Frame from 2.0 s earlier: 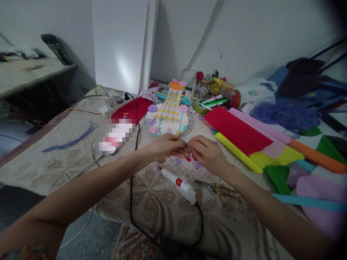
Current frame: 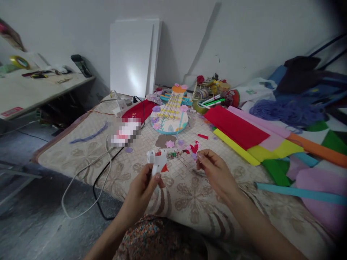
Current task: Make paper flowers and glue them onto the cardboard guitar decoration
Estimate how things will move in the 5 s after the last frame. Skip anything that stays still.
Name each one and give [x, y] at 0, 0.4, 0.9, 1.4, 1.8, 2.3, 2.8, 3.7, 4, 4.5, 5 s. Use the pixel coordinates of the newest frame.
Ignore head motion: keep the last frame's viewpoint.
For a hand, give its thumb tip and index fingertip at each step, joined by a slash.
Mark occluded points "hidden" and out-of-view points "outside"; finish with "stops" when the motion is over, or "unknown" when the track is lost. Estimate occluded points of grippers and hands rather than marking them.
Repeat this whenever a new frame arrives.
white hot glue gun: [161, 158] [160, 152] [160, 153] [160, 153] [160, 160] [169, 177] stops
pink paper flower: [170, 144] [170, 144] [170, 144] [170, 144] [170, 144] [170, 144] [170, 144] [170, 145] [170, 146] [175, 139] [178, 140]
small paper petal: [195, 156] [192, 148] [191, 149] [191, 149] [191, 148] [171, 141] hidden hidden hidden hidden hidden
left hand: [160, 174]/[162, 174] [159, 165]/[162, 168] [159, 166]/[162, 171] [158, 166]/[160, 173] [159, 174]/[160, 169] [163, 188]/[163, 172] [164, 192]/[162, 171] [163, 145]/[165, 143] [165, 146]/[166, 142] [173, 138]/[172, 135] [178, 139]/[177, 136]
right hand: [199, 155]/[199, 158] [194, 148]/[194, 151] [193, 149]/[194, 152] [192, 149]/[193, 152] [193, 148]/[194, 151] [173, 142]/[173, 143] [170, 142]/[171, 143] [175, 143]/[173, 142] [173, 144]/[173, 143] [176, 137]/[177, 135] [179, 137]/[179, 136]

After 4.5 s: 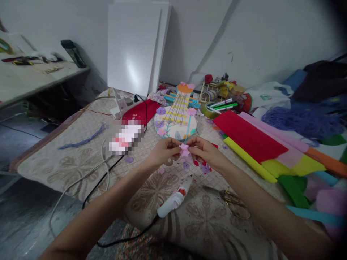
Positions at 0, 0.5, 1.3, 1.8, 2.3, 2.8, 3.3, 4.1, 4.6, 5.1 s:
pink paper flower: [184, 150] [188, 151] [189, 152] [190, 155] [190, 153] [190, 153] [191, 153] [192, 152] [193, 153] [198, 146]
left hand: [183, 150]/[182, 146] [190, 152]/[188, 148] [195, 155]/[191, 150] [191, 150]/[190, 150] [193, 155]/[190, 150] [192, 159]/[190, 150] [193, 148]/[190, 149] [190, 152]/[190, 149] [190, 153]/[190, 150] [195, 147]/[194, 142]
right hand: [187, 149]/[188, 146] [191, 150]/[190, 147] [190, 151]/[189, 147] [191, 150]/[191, 146] [192, 152]/[192, 147] [193, 152]/[193, 147] [194, 152]/[194, 147] [196, 149]/[195, 146] [205, 147]/[203, 147] [234, 203]/[235, 202]

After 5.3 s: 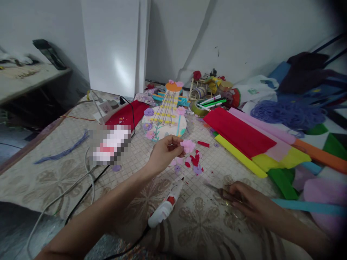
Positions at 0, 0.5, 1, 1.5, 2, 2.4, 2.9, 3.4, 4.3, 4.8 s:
gold-handled scissors: [226, 196] [218, 182] [199, 179] [195, 175] [193, 174] [192, 172] [193, 172] [198, 174] [196, 173] [219, 172]
pink paper flower: [188, 146] [188, 144] [184, 140] [183, 139] [182, 138] [181, 138] [181, 138] [181, 138] [181, 140] [180, 146]
left hand: [184, 148]/[182, 144] [184, 146]/[181, 147] [182, 143]/[178, 145] [182, 142]/[176, 144] [181, 141]/[175, 143] [180, 141]/[175, 143] [180, 141]/[175, 143] [180, 141]/[174, 143] [179, 143]/[175, 145] [176, 147]/[174, 148]
right hand: [233, 202]/[232, 199] [222, 191]/[211, 191] [200, 185]/[199, 193] [193, 180]/[196, 188] [190, 177]/[193, 186] [188, 176]/[192, 184] [187, 178]/[192, 185] [197, 179]/[196, 187] [196, 176]/[196, 187] [218, 179]/[222, 177]

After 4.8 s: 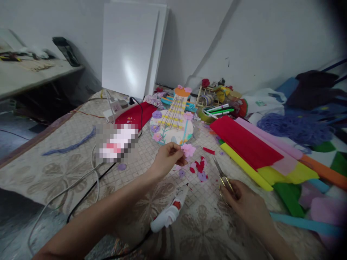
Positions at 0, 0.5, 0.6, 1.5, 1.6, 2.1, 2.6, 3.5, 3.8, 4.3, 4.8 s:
white hot glue gun: [170, 210] [170, 210] [170, 210] [159, 172] [159, 169] [162, 166] [161, 181] [183, 212] stops
gold-handled scissors: [225, 181] [234, 202] stops
pink paper flower: [188, 150] [193, 162] [192, 162] [209, 158] [208, 157] [200, 158] [200, 154] [186, 146] [184, 140] [171, 134] [178, 133]
left hand: [184, 151]/[182, 152] [191, 160]/[191, 161] [189, 160]/[191, 159] [166, 195]/[166, 204] [165, 189]/[164, 202] [169, 186]/[170, 192] [165, 196]/[163, 196] [184, 142]/[181, 146] [181, 138]/[177, 143] [166, 132]/[162, 137] [175, 131]/[171, 137]
right hand: [223, 188]/[227, 186] [199, 164]/[198, 165] [196, 162]/[197, 166] [211, 160]/[214, 163] [210, 160]/[213, 164] [201, 159]/[205, 164] [203, 155]/[205, 156] [189, 143]/[192, 146] [187, 149]/[188, 153] [235, 142]/[236, 150] [185, 148]/[185, 133]

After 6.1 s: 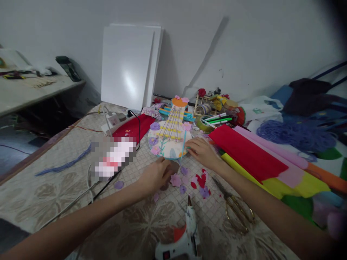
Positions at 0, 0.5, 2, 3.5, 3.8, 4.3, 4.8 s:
left hand: [170, 171]/[171, 171] [177, 143]/[177, 145] [196, 128]/[196, 134] [186, 139]/[191, 127] [187, 138]/[192, 128] [186, 138]/[191, 131] [185, 145]/[188, 144]
right hand: [189, 149]/[184, 148] [186, 146]/[184, 147] [198, 133]/[200, 133] [213, 136]/[214, 141] [195, 135]/[196, 139] [192, 137]/[194, 139] [191, 137]/[191, 138]

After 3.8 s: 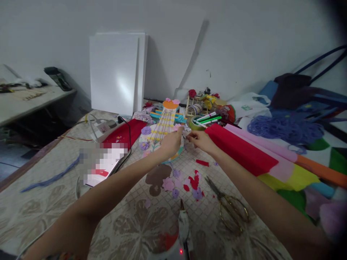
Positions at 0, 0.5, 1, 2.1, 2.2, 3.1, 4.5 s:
left hand: [177, 140]/[182, 130] [177, 140]/[182, 133] [176, 148]/[179, 146] [176, 143]/[180, 143] [175, 143]/[180, 143] [178, 136]/[178, 138] [180, 139]/[179, 140]

